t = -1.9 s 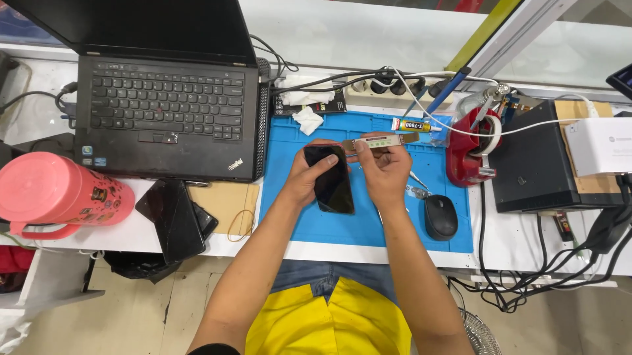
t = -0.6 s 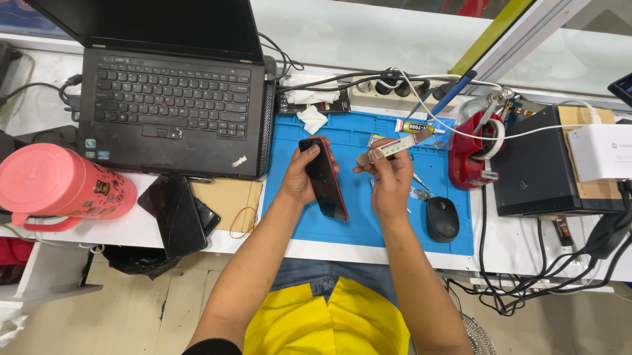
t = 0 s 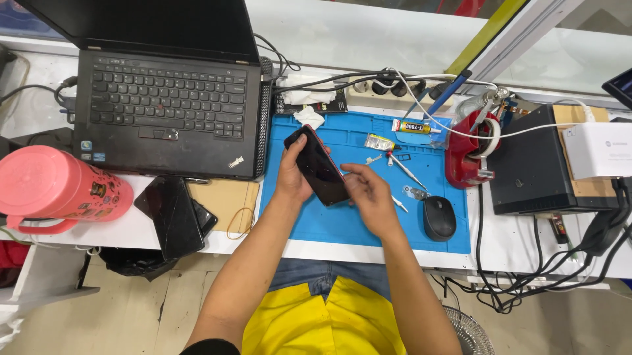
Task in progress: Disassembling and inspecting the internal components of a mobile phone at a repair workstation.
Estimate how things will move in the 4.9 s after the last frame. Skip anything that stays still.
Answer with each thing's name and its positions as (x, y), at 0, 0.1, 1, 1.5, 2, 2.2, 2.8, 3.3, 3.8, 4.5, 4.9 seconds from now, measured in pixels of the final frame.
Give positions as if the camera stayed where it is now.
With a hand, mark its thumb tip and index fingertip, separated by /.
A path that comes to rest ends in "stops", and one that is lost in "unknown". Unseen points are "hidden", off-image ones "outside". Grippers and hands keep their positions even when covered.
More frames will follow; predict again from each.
red-edged smartphone: (318, 167) (320, 166) (319, 155) (319, 152) (310, 148) (312, 149) (311, 148) (308, 147) stops
left hand: (308, 136)/(310, 140) (310, 134)/(313, 140) (322, 156)/(331, 144) (337, 154)/(333, 139) (322, 147)/(328, 137) (323, 150)/(332, 140) (318, 149)/(331, 140) (313, 145)/(330, 137) (317, 146)/(322, 137) (306, 141)/(320, 136) (305, 142)/(320, 136)
right hand: (349, 180)/(341, 168) (330, 192)/(331, 179) (332, 193)/(339, 174) (341, 180)/(345, 172) (410, 159)/(413, 155) (397, 165)/(392, 160) (383, 175)/(377, 169) (379, 172)/(374, 167) (356, 174)/(354, 170) (397, 157)/(390, 153) (369, 162)/(370, 160)

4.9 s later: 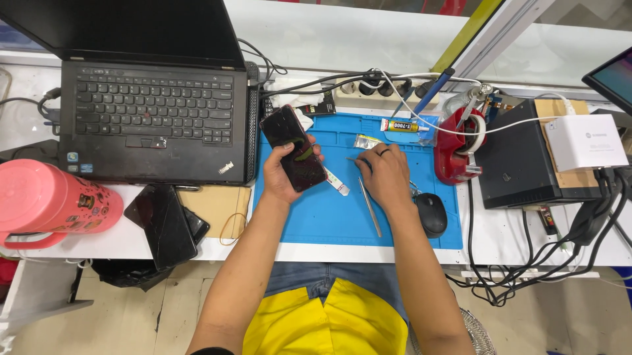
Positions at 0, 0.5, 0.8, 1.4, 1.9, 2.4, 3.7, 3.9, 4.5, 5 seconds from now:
red-edged smartphone: (293, 149) (294, 146) (299, 144) (307, 148) (312, 158) (305, 169) (310, 167) (310, 165) (314, 170) (304, 173)
left hand: (294, 144)/(309, 137) (292, 142)/(307, 136) (293, 143)/(308, 137) (315, 145)/(314, 136) (317, 156)/(306, 139) (313, 169)/(301, 141) (312, 172)/(297, 138) (309, 170)/(294, 133) (312, 170)/(296, 134) (304, 167)/(286, 133)
right hand: (360, 162)/(360, 160) (380, 146)/(378, 150) (396, 143)/(391, 148) (399, 157)/(397, 152) (397, 160)/(395, 158) (397, 161)/(396, 157) (398, 152)/(393, 145) (402, 152)/(397, 145) (377, 156)/(361, 158) (383, 156)/(374, 151)

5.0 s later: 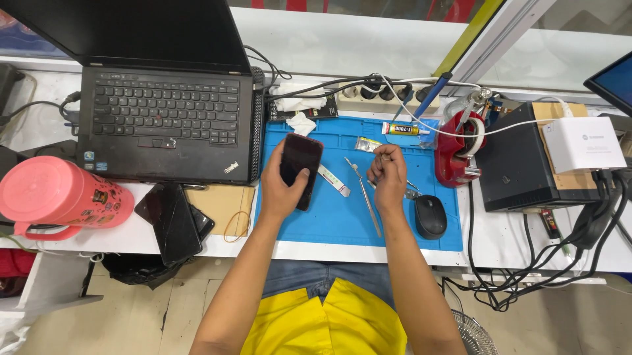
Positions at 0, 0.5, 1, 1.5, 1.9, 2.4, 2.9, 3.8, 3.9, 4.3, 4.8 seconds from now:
red-edged smartphone: (299, 170) (126, 217) (138, 233) (150, 226) (167, 223) (175, 218) stops
black smartphone: (170, 223) (170, 223) (173, 208) (229, 228) (330, 186) (345, 163) (316, 156) (339, 176) (340, 178) (345, 163) (320, 159)
left hand: (305, 168)/(288, 136) (115, 216)/(92, 203) (130, 235)/(101, 225) (140, 224)/(123, 210) (159, 220)/(131, 211) (213, 197)/(210, 177) (318, 153)/(314, 135) (345, 184)/(342, 139) (344, 185)/(343, 138) (328, 171)/(327, 147) (304, 147)/(306, 141)
right hand: (384, 158)/(375, 154) (220, 244)/(227, 234) (203, 246)/(186, 236) (249, 234)/(236, 234) (351, 209)/(335, 200) (361, 191)/(342, 181) (377, 172)/(362, 144) (362, 154)/(356, 154) (352, 156)/(347, 157) (378, 163)/(377, 157) (350, 188)/(351, 181)

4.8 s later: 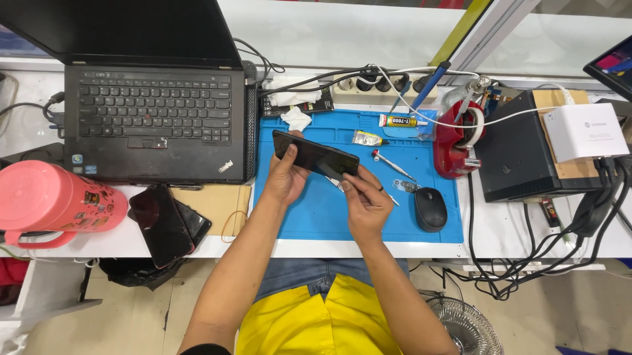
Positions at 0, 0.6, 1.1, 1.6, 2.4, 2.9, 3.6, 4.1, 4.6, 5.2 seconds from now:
black smartphone: (316, 156) (307, 167) (299, 166) (300, 167) (306, 158) (304, 157) (306, 157) (310, 153) stops
left hand: (299, 142)/(301, 136) (303, 159)/(297, 152) (292, 156)/(286, 150) (297, 157)/(289, 150) (319, 169)/(304, 129) (323, 168)/(305, 136) (318, 162)/(304, 137) (320, 161)/(301, 130) stops
right hand: (347, 183)/(349, 176) (346, 180)/(342, 174) (337, 184)/(333, 176) (323, 180)/(324, 176) (327, 179)/(328, 171) (328, 174)/(325, 177) (330, 174)/(329, 175) (367, 173)/(362, 162) (350, 173)/(358, 163) (362, 168)/(360, 162)

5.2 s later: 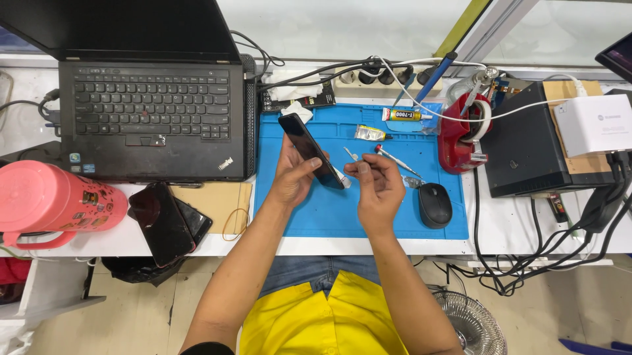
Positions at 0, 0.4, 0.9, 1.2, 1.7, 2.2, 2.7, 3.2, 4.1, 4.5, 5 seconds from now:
black smartphone: (311, 152) (301, 148) (299, 149) (307, 149) (312, 154) (307, 153) (300, 150) (300, 155) (307, 168) (307, 174) (305, 167)
flat metal pry tool: (343, 178) (343, 178) (331, 172) (380, 148) (379, 159) (363, 171) (343, 176) (322, 167) (371, 151) (375, 158) (345, 166)
left hand: (322, 160)/(303, 126) (310, 153)/(292, 125) (310, 155)/(289, 119) (323, 162)/(301, 125) (330, 168)/(311, 144) (330, 165)/(311, 141) (329, 163)/(312, 146) (327, 158)/(319, 153) (311, 169)/(302, 159) (309, 178)/(300, 167) (320, 172)/(310, 163)
right hand: (364, 164)/(362, 157) (341, 186)/(336, 179) (344, 179)/(342, 174) (358, 162)/(364, 156) (349, 165)/(355, 160) (343, 166)/(347, 168) (328, 165)/(339, 169) (335, 159)/(350, 152) (356, 160)/(358, 155) (363, 170)/(364, 167) (342, 173)/(345, 170)

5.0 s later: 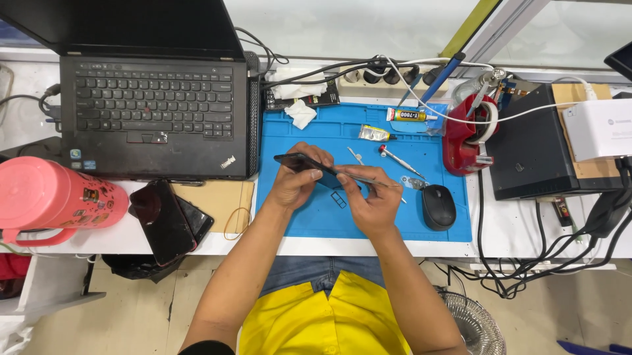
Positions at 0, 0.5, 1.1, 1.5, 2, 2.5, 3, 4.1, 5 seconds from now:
black smartphone: (309, 168) (308, 166) (315, 169) (314, 171) (310, 169) (311, 168) (321, 173) (324, 183) (325, 173)
flat metal pry tool: (368, 180) (357, 194) (361, 168) (374, 189) (345, 179) (342, 186) (359, 165) (360, 152) (363, 178)
left hand: (323, 172)/(314, 163) (327, 170)/(315, 162) (325, 161)/(318, 161) (320, 159)/(317, 157) (322, 159)/(314, 159) (326, 159)/(315, 163) (316, 153)/(317, 159) (330, 163)/(329, 167) (342, 172)/(340, 167)
right hand: (346, 174)/(349, 172) (335, 175)/(341, 175) (343, 169)/(343, 166) (347, 169)/(347, 167) (332, 164)/(352, 151) (328, 164)/(346, 165) (339, 162)/(342, 159) (346, 154)/(343, 154) (348, 174)/(343, 165)

